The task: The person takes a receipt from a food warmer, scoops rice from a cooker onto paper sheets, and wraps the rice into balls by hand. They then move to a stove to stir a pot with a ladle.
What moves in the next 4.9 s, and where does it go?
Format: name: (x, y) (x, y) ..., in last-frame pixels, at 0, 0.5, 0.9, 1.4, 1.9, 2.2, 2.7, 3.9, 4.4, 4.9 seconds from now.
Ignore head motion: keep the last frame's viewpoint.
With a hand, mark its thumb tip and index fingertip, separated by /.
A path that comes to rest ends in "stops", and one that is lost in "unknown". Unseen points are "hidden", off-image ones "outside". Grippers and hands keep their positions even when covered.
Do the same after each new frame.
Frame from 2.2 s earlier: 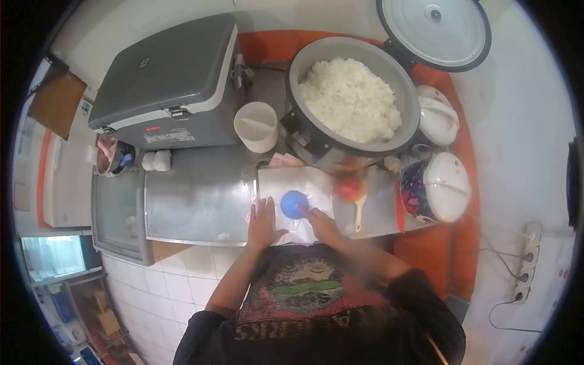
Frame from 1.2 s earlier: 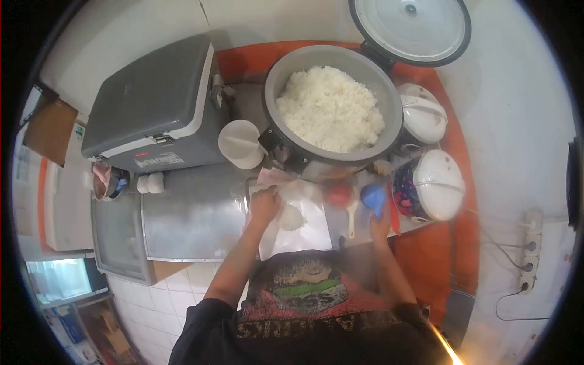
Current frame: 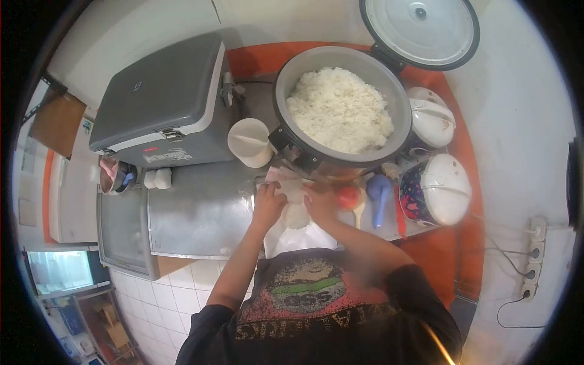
white paper rice wrapper: (296, 217) (293, 220) (288, 224) (287, 224) (290, 225) (295, 219) (293, 211) (295, 213) (277, 205) (226, 191)
left hand: (285, 203)/(284, 200) (282, 224)/(285, 220) (261, 212)/(265, 209) (275, 232)/(274, 234) (287, 224)/(284, 216) (286, 218)/(284, 215) (277, 210)/(277, 209) (284, 221)/(284, 215) (275, 220)/(278, 212) (238, 197)/(241, 187)
right hand: (305, 197)/(302, 191) (311, 216)/(303, 202) (313, 230)/(298, 213) (308, 231)/(301, 216) (302, 224)/(302, 214) (308, 213)/(311, 214) (313, 209)/(311, 206) (295, 206)/(303, 205) (273, 214)/(288, 194) (285, 195)/(292, 181)

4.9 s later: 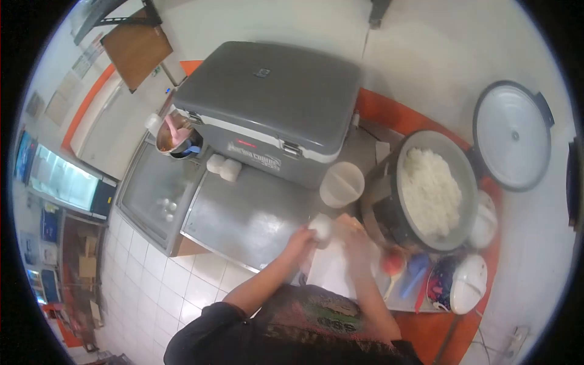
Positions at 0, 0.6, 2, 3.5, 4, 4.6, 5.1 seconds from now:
blue plastic rice scoop: (416, 269) (420, 266) (415, 206) (351, 264) (414, 274) stops
white paper rice wrapper: (319, 228) (245, 176) stops
round mound of rice: hidden hidden (407, 208) hidden (345, 265) hidden hidden
left hand: (314, 232)/(318, 222) (242, 177)/(237, 173) (397, 234)/(389, 198) (329, 245)/(340, 229) (349, 239)/(351, 230) (332, 271)/(335, 270) (321, 257)/(318, 256)
right hand: (351, 244)/(360, 233) (420, 269)/(431, 265) (424, 215)/(424, 210) (350, 283)/(361, 263) (407, 283)/(418, 278) (359, 275)/(358, 260) (348, 291)/(348, 272)

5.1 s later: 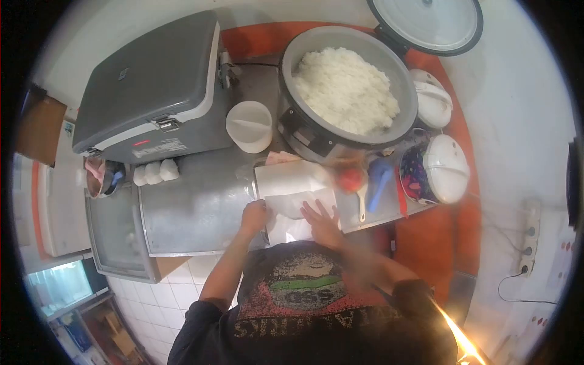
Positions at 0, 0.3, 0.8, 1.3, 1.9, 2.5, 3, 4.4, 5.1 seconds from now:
blue plastic rice scoop: (381, 177) (381, 177) (381, 177) (381, 177) (381, 177) (381, 177) (381, 177) (381, 172) (337, 55)
white paper rice wrapper: (294, 212) (295, 213) (300, 208) (297, 200) (296, 202) (295, 200) (291, 198) (184, 166) (184, 165)
left hand: (270, 208)/(268, 208) (288, 234)/(285, 238) (294, 218)/(293, 212) (278, 199)/(278, 196) (277, 203)/(281, 198) (279, 199)/(280, 198) (280, 210)/(281, 204) (179, 167)/(181, 167) (306, 137)/(291, 111)
right hand: (316, 228)/(304, 209) (309, 230)/(304, 212) (307, 214)/(308, 210) (314, 195)/(315, 193) (314, 204)/(310, 197) (311, 194)/(310, 191) (284, 200)/(302, 193) (384, 181)/(391, 180) (352, 66)/(352, 60)

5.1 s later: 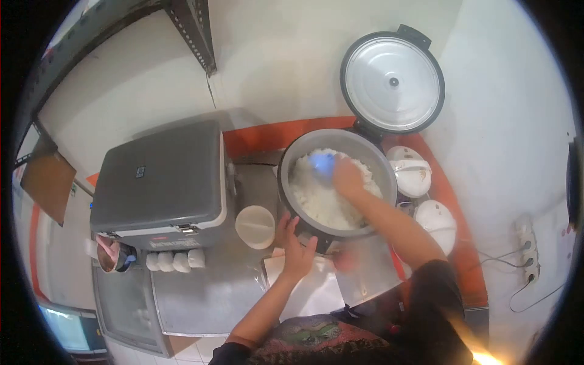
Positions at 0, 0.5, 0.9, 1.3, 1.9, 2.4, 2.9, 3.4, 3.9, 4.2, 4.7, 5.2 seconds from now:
blue plastic rice scoop: (324, 164) (312, 202) (312, 190) (348, 210) (306, 285) (303, 290) (360, 270) (377, 252) stops
white paper rice wrapper: (308, 287) (308, 287) (308, 287) (308, 287) (308, 287) (308, 287) (305, 289) (305, 290) (305, 295) (300, 298) (300, 298) (306, 296)
round mound of rice: hidden hidden (302, 186) (337, 205) hidden hidden (305, 290) (305, 290) hidden hidden hidden hidden
left hand: (307, 240)/(293, 221) (309, 239)/(295, 224) (312, 241)/(294, 224) (292, 280)/(280, 259) (289, 303)/(284, 270) (280, 281)/(281, 263) (294, 273)/(293, 261) (297, 280)/(297, 274) (293, 299)/(295, 296) (273, 290)/(278, 282) (292, 311)/(289, 312) (304, 302)/(301, 293)
right hand: (337, 169)/(337, 163) (325, 207)/(326, 203) (319, 202)/(321, 204) (350, 233)/(348, 232) (317, 302)/(310, 286) (319, 301)/(309, 287) (361, 283)/(371, 269) (354, 266)/(361, 254) (322, 289)/(316, 281) (321, 306)/(308, 291) (317, 309)/(312, 295) (314, 300)/(313, 296)

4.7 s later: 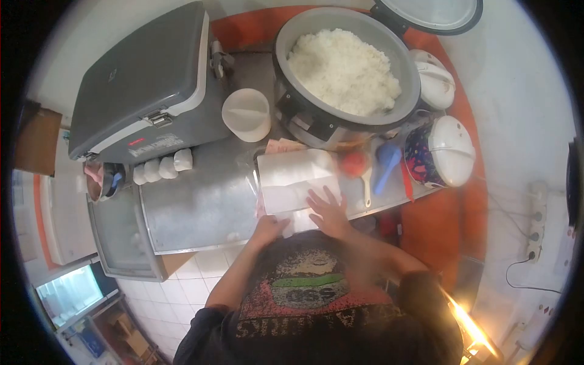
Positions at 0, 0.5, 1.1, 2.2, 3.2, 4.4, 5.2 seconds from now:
blue plastic rice scoop: (388, 162) (388, 162) (388, 162) (388, 162) (388, 162) (400, 161) (372, 40)
white paper rice wrapper: (296, 203) (302, 200) (299, 190) (300, 186) (283, 171) (201, 156) (195, 154)
left hand: (285, 218)/(283, 220) (298, 206)/(295, 195) (282, 186)/(281, 184) (283, 187)/(284, 186) (273, 187)/(274, 176) (177, 171)/(170, 177) (223, 151)/(194, 146)
right hand: (314, 218)/(309, 199) (311, 205)/(310, 200) (319, 183)/(317, 181) (319, 175)/(316, 170) (271, 185)/(281, 157) (394, 169)/(403, 170) (388, 49)/(387, 36)

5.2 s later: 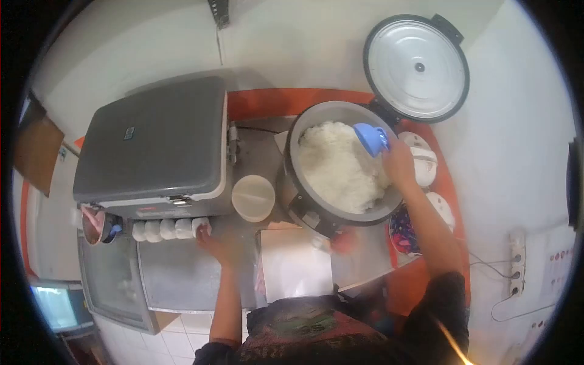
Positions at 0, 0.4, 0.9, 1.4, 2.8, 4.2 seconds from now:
blue plastic rice scoop: (372, 140) (333, 180) (328, 182) (365, 179) (368, 252) (378, 242)
round mound of rice: hidden hidden (318, 184) (355, 171) (299, 268) hidden
left hand: (231, 231)/(205, 224) (314, 231)/(293, 200) (317, 229)/(300, 200) (290, 258)/(278, 233) (280, 257)/(283, 240) (277, 276)/(270, 273)
right hand: (386, 151)/(385, 138) (352, 183)/(352, 179) (338, 190)/(336, 189) (364, 199)/(362, 198) (367, 271)/(379, 255) (317, 287)/(304, 272)

